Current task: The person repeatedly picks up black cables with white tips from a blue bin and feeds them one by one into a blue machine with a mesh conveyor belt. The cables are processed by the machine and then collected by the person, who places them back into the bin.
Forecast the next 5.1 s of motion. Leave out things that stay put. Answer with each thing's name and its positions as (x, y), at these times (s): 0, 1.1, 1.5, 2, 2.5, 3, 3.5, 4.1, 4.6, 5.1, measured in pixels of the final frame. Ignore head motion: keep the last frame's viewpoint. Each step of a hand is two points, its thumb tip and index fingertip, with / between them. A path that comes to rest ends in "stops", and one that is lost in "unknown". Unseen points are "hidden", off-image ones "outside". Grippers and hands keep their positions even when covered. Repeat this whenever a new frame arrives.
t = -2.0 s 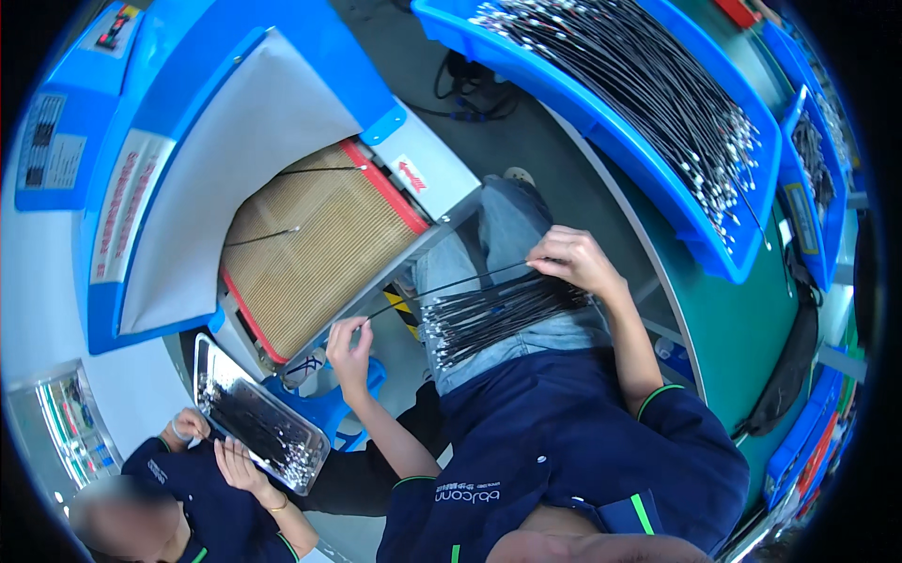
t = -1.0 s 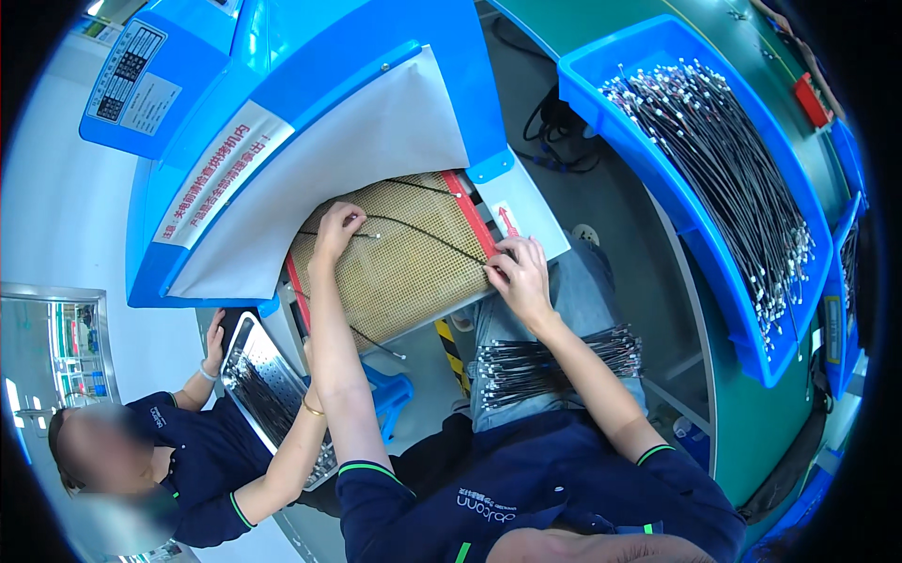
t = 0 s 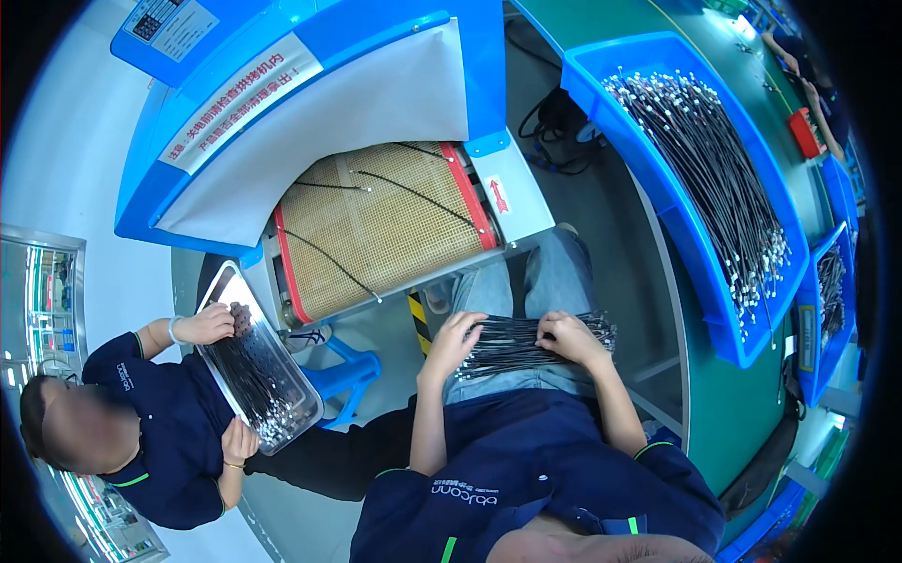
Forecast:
black cable with white tips: hidden (530, 326) (550, 320) (550, 320) (548, 320) (543, 321) (547, 327) (547, 324) (547, 327) (537, 326)
left hand: (481, 328)/(483, 316) (466, 335)/(465, 325) (495, 337)/(490, 328) (497, 338)/(493, 329) (494, 336)/(490, 331) (494, 336)/(492, 330) (489, 334)/(490, 327) (494, 334)/(494, 330) (493, 334)/(493, 329) (461, 327)/(460, 324)
right hand: (539, 343)/(542, 335) (543, 332)/(543, 321) (526, 333)/(522, 324) (529, 332)/(523, 323) (527, 333)/(525, 325) (528, 334)/(526, 326) (524, 335)/(520, 327) (526, 334)/(521, 328) (526, 333)/(520, 327) (535, 323)/(529, 313)

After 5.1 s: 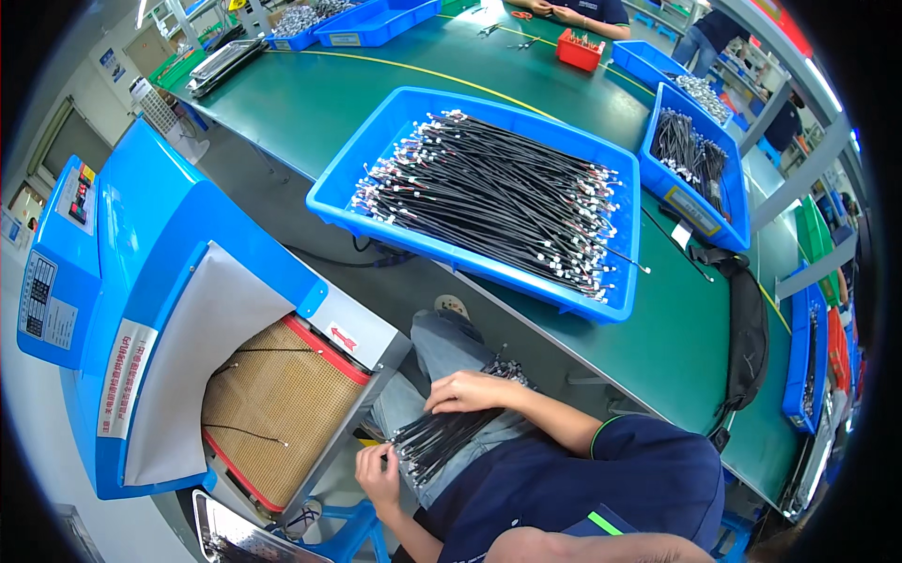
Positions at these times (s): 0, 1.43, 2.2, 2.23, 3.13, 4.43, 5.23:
black cable with white tips: (445, 411) (408, 416) (381, 414) (376, 412) (283, 379) (267, 367) (267, 367)
right hand: (439, 412)/(430, 407) (463, 378)/(460, 373) (457, 375)/(455, 370) (451, 373)/(449, 368) (351, 371)/(350, 367) (456, 406)/(451, 400) (458, 398)/(458, 391)

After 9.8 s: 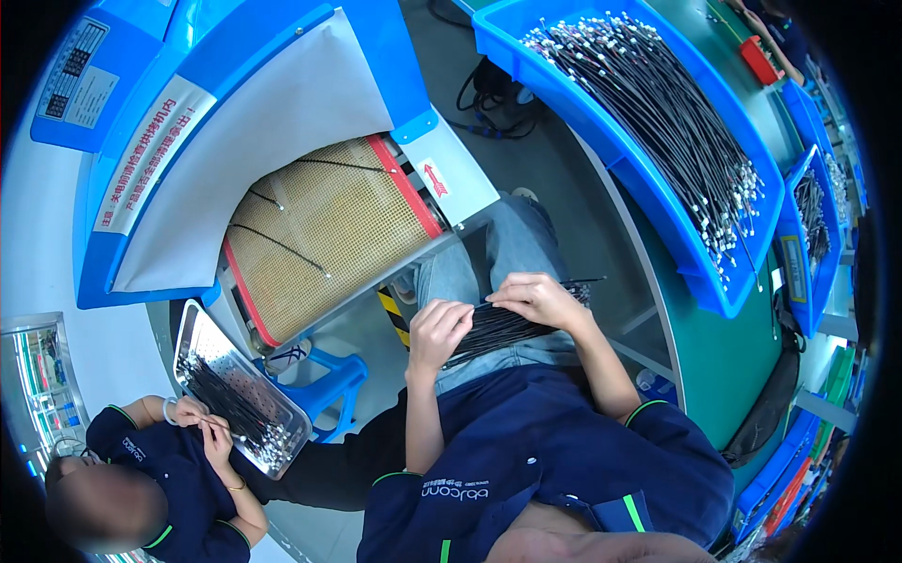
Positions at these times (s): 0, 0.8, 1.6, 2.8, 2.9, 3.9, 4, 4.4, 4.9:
black cable with white tips: (516, 293) (455, 289) (456, 295) (360, 208) (361, 208) (345, 184) stops
bundle of black cables: (502, 325) (502, 325) (502, 325) (502, 325) (502, 325) (524, 316) (524, 317) (521, 307) (536, 306)
left hand: (468, 312)/(467, 309) (376, 333)/(373, 328) (370, 336)/(367, 332) (298, 206)/(295, 202) (299, 207)/(295, 202) (519, 338)/(513, 300) (518, 342)/(515, 300) (510, 324)/(511, 295) (519, 315)/(525, 298)
right hand: (500, 307)/(492, 300) (533, 274)/(531, 267) (535, 282)/(538, 275) (434, 239)/(436, 231) (432, 237)/(433, 228) (533, 339)/(525, 300) (536, 336)/(526, 302) (537, 326)/(527, 296) (547, 326)/(538, 302)

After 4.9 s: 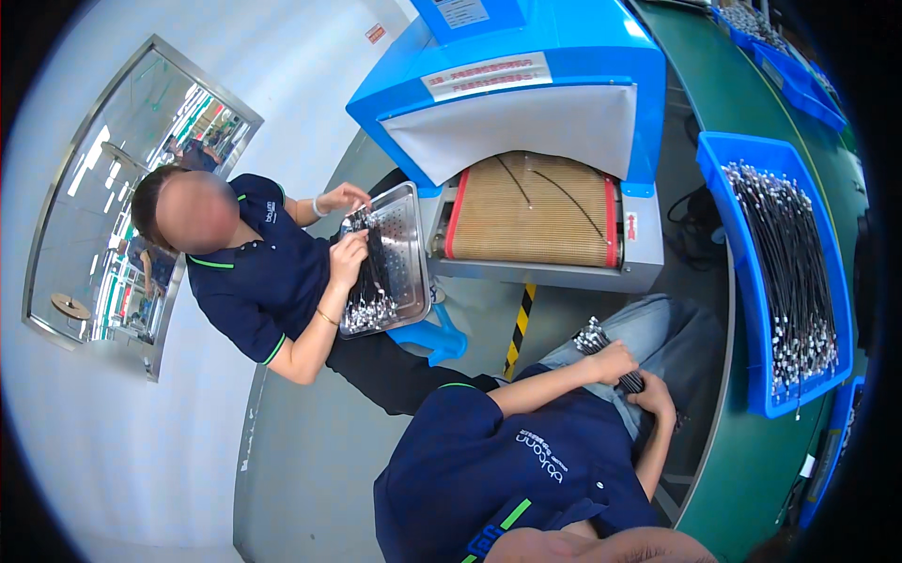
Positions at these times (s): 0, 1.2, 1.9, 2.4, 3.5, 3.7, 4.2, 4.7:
black cable with white tips: hidden hidden hidden hidden (618, 373) (630, 362) (637, 354) (653, 349)
bundle of black cables: (630, 379) (612, 377) (611, 375) (612, 367) stops
left hand: (612, 381)/(625, 371) (596, 396)/(613, 369) (602, 385)/(603, 368) (606, 372)/(607, 357) (589, 355)/(591, 350) (592, 348)/(598, 341) (592, 336)/(597, 327) (601, 335)/(603, 330)
right hand: (626, 401)/(632, 380) (618, 383)/(626, 379) (617, 387)/(624, 383) (623, 370)/(628, 369) (634, 387)/(638, 385) (631, 374)/(634, 366) (637, 356)/(637, 354) (629, 341)/(630, 334)

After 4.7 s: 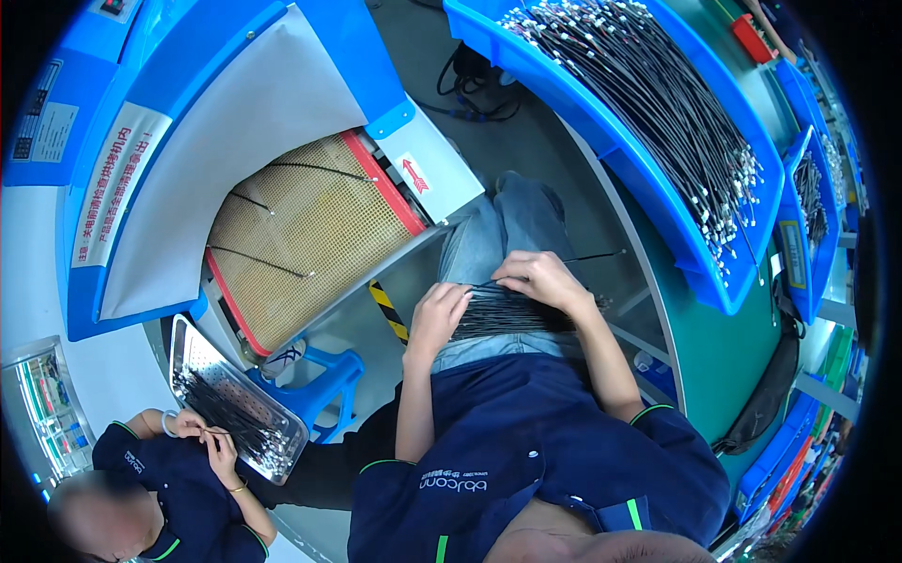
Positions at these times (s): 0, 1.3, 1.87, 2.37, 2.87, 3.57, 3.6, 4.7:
black cable with white tips: (536, 270) (521, 277) (494, 270) (452, 265) (448, 272) (445, 278) (445, 278) (326, 213)
left hand: (469, 297)/(467, 289) (458, 301)/(457, 293) (425, 299)/(422, 294) (364, 307)/(360, 303) (354, 312)/(349, 306) (348, 316)/(344, 312) (348, 316)/(344, 312) (275, 224)/(269, 219)
right hand: (505, 285)/(500, 277) (494, 289)/(489, 282) (503, 273)/(505, 265) (532, 248)/(533, 238) (528, 256)/(529, 246) (527, 264)/(530, 256) (527, 265)/(530, 257) (406, 227)/(408, 218)

